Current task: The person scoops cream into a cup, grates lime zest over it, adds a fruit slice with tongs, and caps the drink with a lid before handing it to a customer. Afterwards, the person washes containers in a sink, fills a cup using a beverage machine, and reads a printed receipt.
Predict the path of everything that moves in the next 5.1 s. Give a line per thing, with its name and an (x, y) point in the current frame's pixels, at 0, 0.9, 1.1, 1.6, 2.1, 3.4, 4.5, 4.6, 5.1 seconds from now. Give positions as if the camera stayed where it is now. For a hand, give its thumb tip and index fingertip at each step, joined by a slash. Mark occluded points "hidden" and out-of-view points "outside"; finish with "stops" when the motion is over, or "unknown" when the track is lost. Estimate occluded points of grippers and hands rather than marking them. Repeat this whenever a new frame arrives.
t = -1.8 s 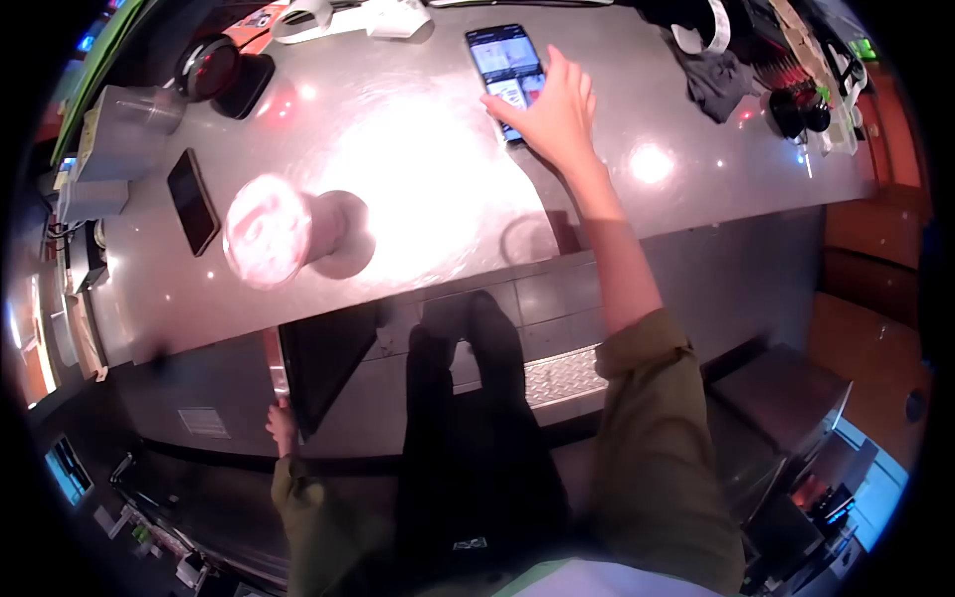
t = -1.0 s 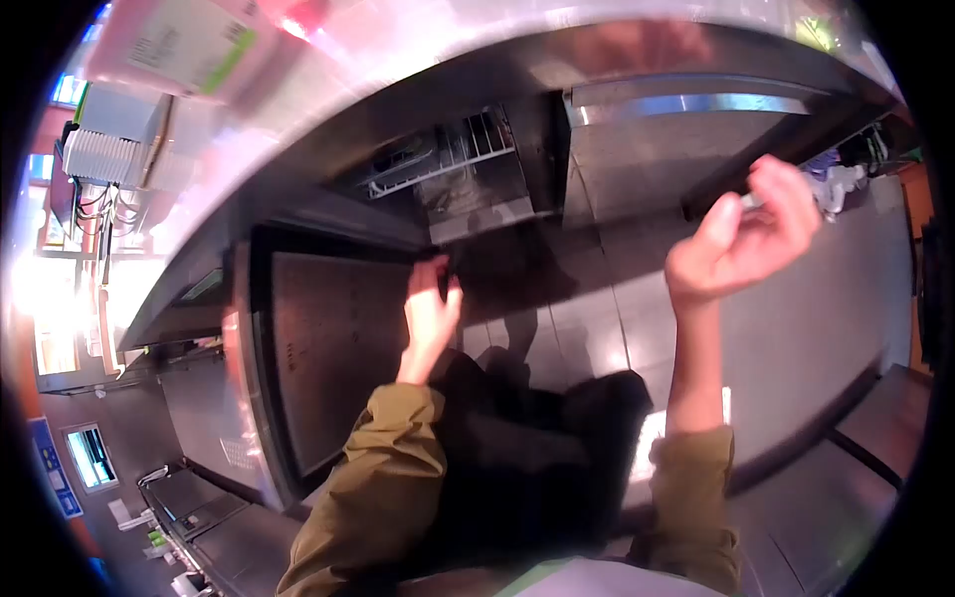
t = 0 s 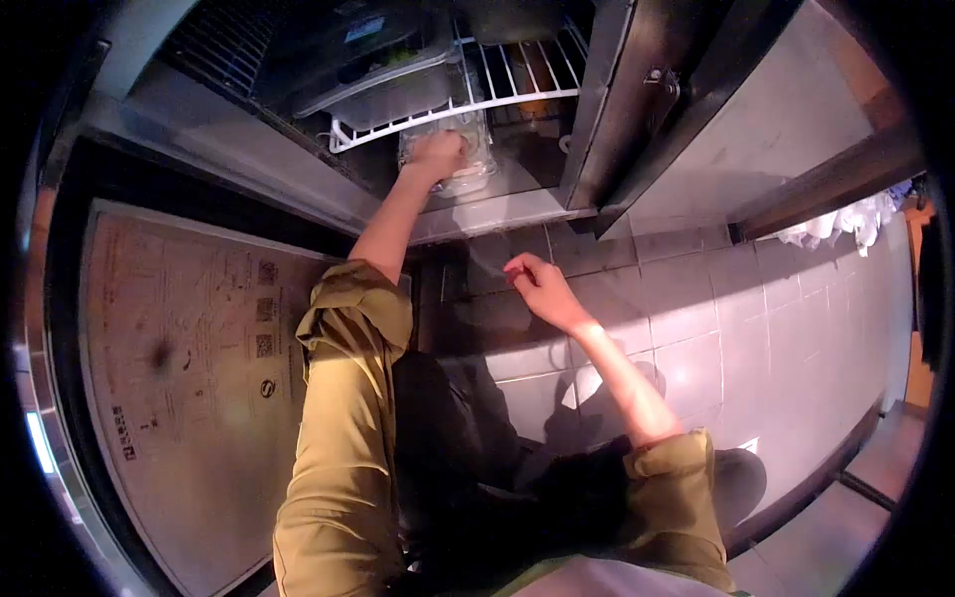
metal cream scoop: (437, 173) (448, 158) (463, 142) (466, 150) (509, 153) (480, 141) (497, 165) (498, 167) (504, 180)
small clear tub of cream: (452, 169) (452, 169) (452, 169) (452, 169) (483, 151) (482, 147) (498, 151) (497, 150) (505, 148)
small clear tub lid: (448, 149) (429, 140) (427, 141) (423, 142) (419, 144) (422, 169) stops
left hand: (460, 162)/(461, 158) (426, 126)/(418, 116) (428, 126)/(422, 115) (421, 129)/(422, 121) (389, 129)/(384, 124) (467, 177)/(466, 173) (479, 189)/(475, 182) (476, 186)/(476, 179) (465, 180)/(469, 174)
right hand: (515, 274)/(510, 267) (451, 152)/(440, 167) (467, 147)/(477, 154) (478, 170)/(485, 155) (520, 179)/(519, 177) (504, 162)/(508, 153) (518, 158)/(533, 165) (514, 152)/(522, 166) (543, 178)/(539, 188)

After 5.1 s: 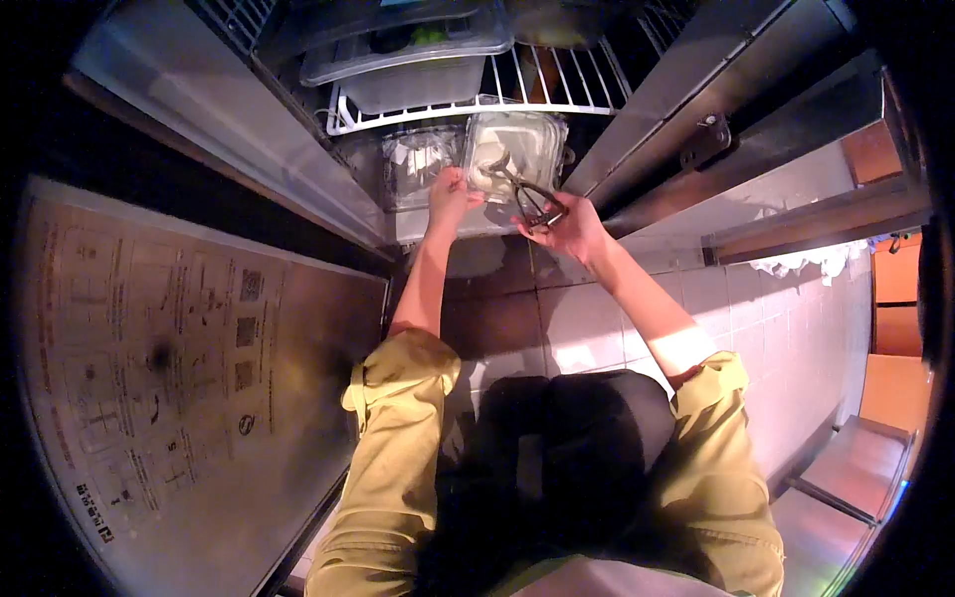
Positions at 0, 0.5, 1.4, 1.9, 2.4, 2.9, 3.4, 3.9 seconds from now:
metal cream scoop: (524, 191) (527, 190) (527, 181) (529, 199) (563, 216) (627, 254) hidden hidden
right hand: (552, 191)/(547, 201) (563, 212)/(535, 202) (549, 182)/(527, 191) (553, 203)/(532, 207) unknown

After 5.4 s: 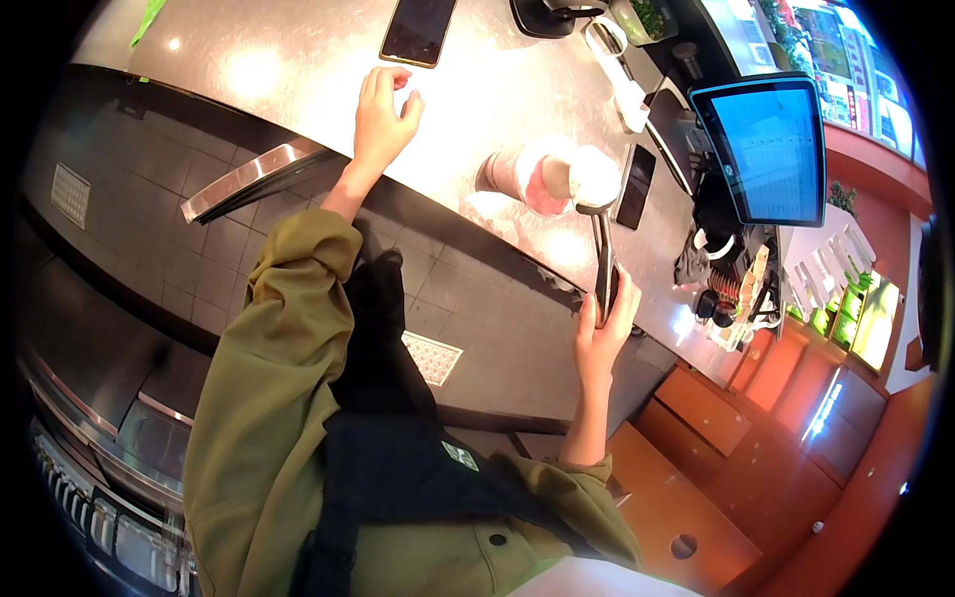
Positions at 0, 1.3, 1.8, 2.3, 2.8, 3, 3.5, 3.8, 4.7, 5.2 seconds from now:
metal cream scoop: (601, 231) (608, 229) (601, 244) (524, 320) (418, 196) (433, 162) (446, 153) stops
right hand: (590, 295)/(622, 267) (595, 301)/(613, 274) (625, 294)/(577, 276) (538, 347)/(487, 345) (431, 210)/(412, 208) (439, 174)/(429, 173) (458, 158)/(441, 153) (423, 165)/(413, 162) (421, 174)/(416, 167) (421, 174)/(413, 170)

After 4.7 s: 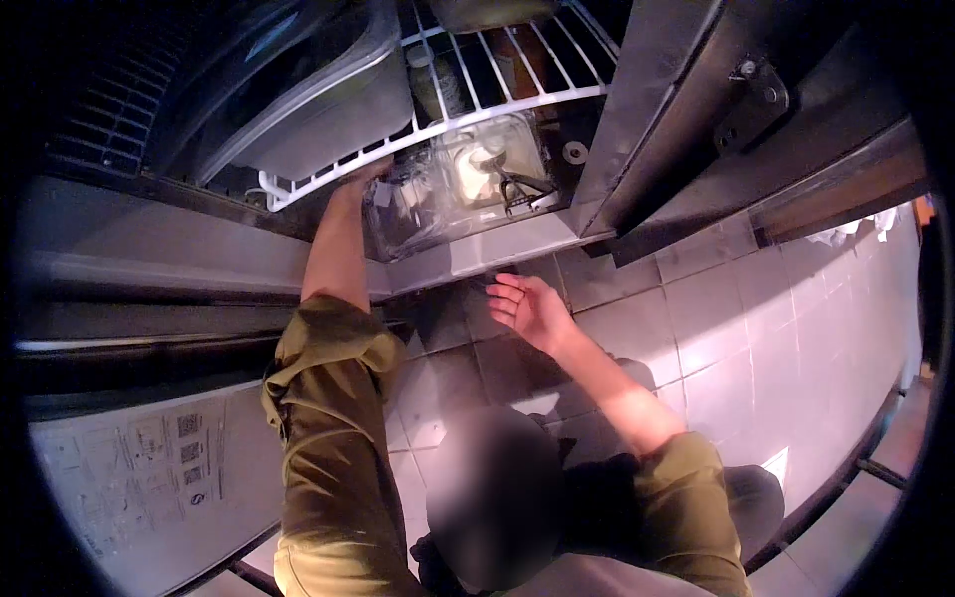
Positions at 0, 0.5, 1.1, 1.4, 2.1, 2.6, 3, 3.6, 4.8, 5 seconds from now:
small clear tub of cream: (495, 167) (495, 167) (495, 167) (495, 167) (481, 184) (410, 217) stops
small clear tub lid: (407, 204) (386, 198) (372, 193) (408, 176) (478, 159) (397, 198) stops
large clear container lid: (284, 67) (284, 67) (284, 67) (284, 67) (284, 67) (284, 67) (284, 67) (305, 39) outside outside
left hand: (388, 148)/(380, 137) (360, 140)/(355, 123) (348, 181)/(338, 168) (400, 180)/(399, 160) (454, 221)/(469, 188) (190, 203)/(162, 128) (192, 125)/(200, 53) (184, 98)/(176, 49) outside unknown
right hand: (519, 281)/(499, 278) (518, 282)/(498, 287) (526, 281)/(507, 285) (543, 271)/(523, 277) (550, 190)/(534, 180) (489, 246)/(479, 249) (354, 104)/(327, 123) outside outside outside

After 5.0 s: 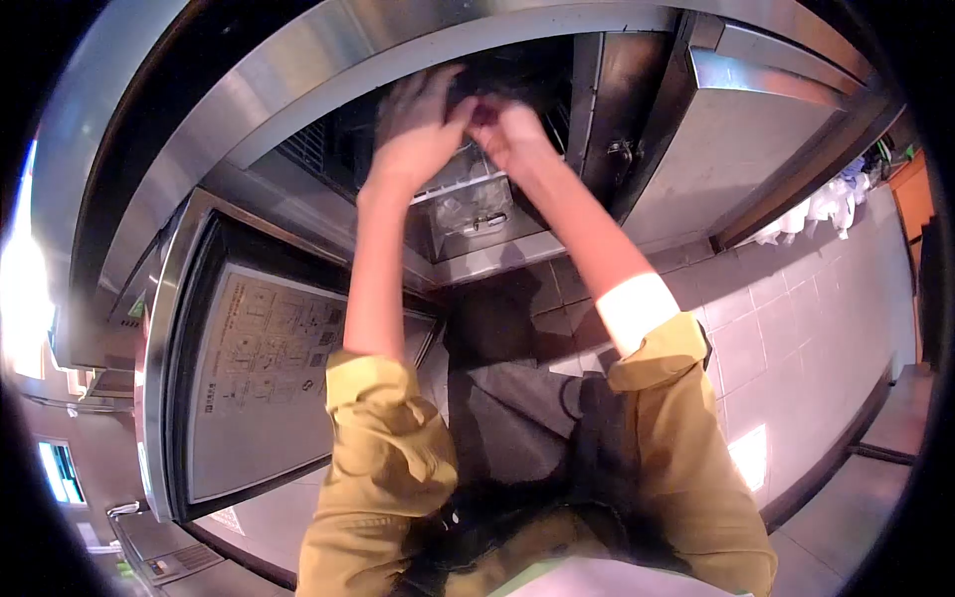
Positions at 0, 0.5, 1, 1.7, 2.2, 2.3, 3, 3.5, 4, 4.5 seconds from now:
large clear container lid: (515, 87) (517, 75) (520, 67) (516, 74) stops
clear disposable glove: hidden hidden hidden hidden (440, 146) (465, 173) (563, 240) (584, 283) (595, 312) (561, 273)
left hand: (475, 100)/(454, 62) (495, 128)/(487, 98) (493, 122)/(471, 87) (395, 110)/(384, 93) (464, 214)/(459, 197) (488, 237)/(479, 221) (579, 302)/(588, 279) (624, 358)/(611, 336) (619, 378)/(627, 372) (464, 155)/(441, 146)
right hand: (484, 94)/(468, 86) (511, 48)/(530, 25) (523, 48)/(529, 31) (478, 137)/(462, 133) (487, 206)/(468, 192) (507, 226)/(490, 215) (579, 322)/(572, 310) (620, 304)/(596, 300) (645, 288)/(587, 265) (584, 212)/(527, 197)

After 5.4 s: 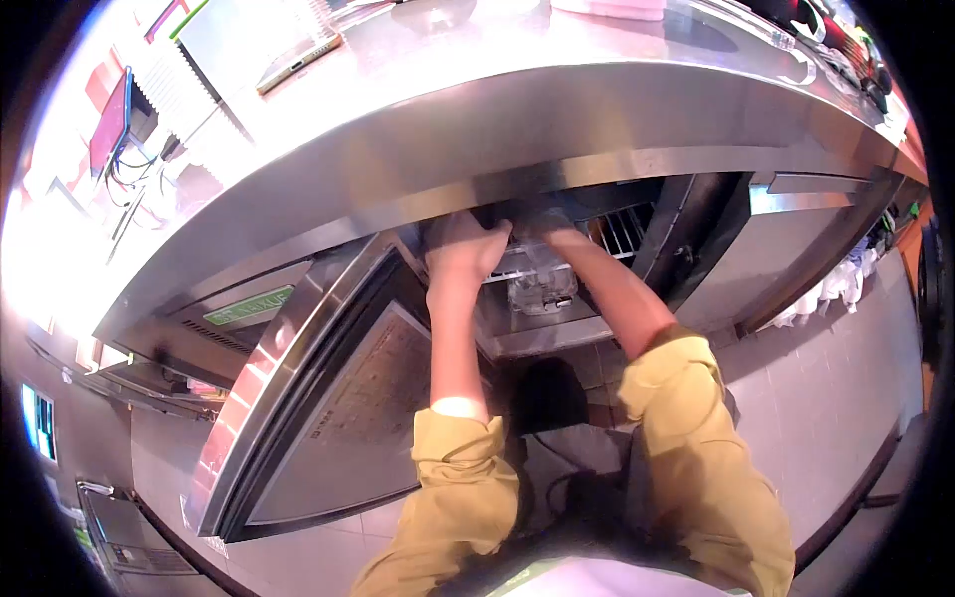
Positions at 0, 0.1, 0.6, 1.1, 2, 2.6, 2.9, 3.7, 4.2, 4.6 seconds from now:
clear disposable glove: (549, 227) (571, 235) (857, 357) hidden hidden hidden hidden hidden hidden hidden
green lime: hidden (526, 209) (832, 314) hidden hidden hidden hidden hidden hidden hidden
left hand: (503, 222)/(467, 216) (504, 228)/(468, 233) (562, 389)/(525, 355) unknown
right hand: (517, 230)/(526, 208) (535, 242)/(547, 214) (865, 319)/(806, 277) unknown

